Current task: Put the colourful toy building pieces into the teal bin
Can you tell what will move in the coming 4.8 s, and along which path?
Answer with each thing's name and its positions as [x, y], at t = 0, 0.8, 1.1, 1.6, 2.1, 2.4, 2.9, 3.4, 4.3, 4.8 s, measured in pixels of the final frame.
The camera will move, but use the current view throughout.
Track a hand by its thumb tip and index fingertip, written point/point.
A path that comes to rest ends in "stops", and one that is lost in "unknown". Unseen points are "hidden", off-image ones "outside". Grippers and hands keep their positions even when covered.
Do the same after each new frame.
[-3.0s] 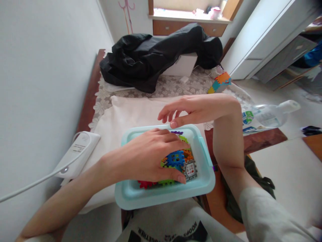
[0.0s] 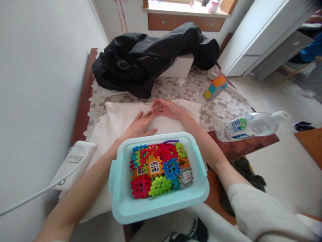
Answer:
left hand: [156, 129]/[156, 113] [158, 127]/[157, 111] [154, 123]/[156, 110] [151, 122]/[152, 111] [143, 119]/[142, 107] [145, 119]/[143, 107] [146, 120]/[144, 108] [141, 118]/[139, 107] [143, 119]/[141, 111] [144, 121]/[141, 110]
right hand: [157, 100]/[155, 101] [159, 98]/[157, 101] [158, 98]/[156, 100] [157, 96]/[155, 97] [157, 97]/[155, 98] [157, 97]/[154, 99] [156, 98]/[154, 99] [156, 97]/[155, 98] [156, 100]/[156, 100] [153, 112]/[153, 114]

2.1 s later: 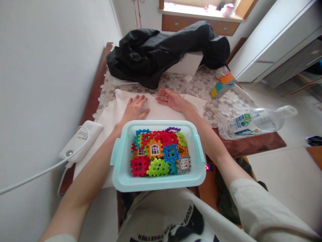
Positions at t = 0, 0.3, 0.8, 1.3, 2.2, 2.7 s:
right hand: [163, 90]/[160, 91] [162, 90]/[160, 91] [162, 91]/[160, 91] [162, 90]/[161, 91] [162, 91]/[162, 92] [158, 104]/[157, 105]

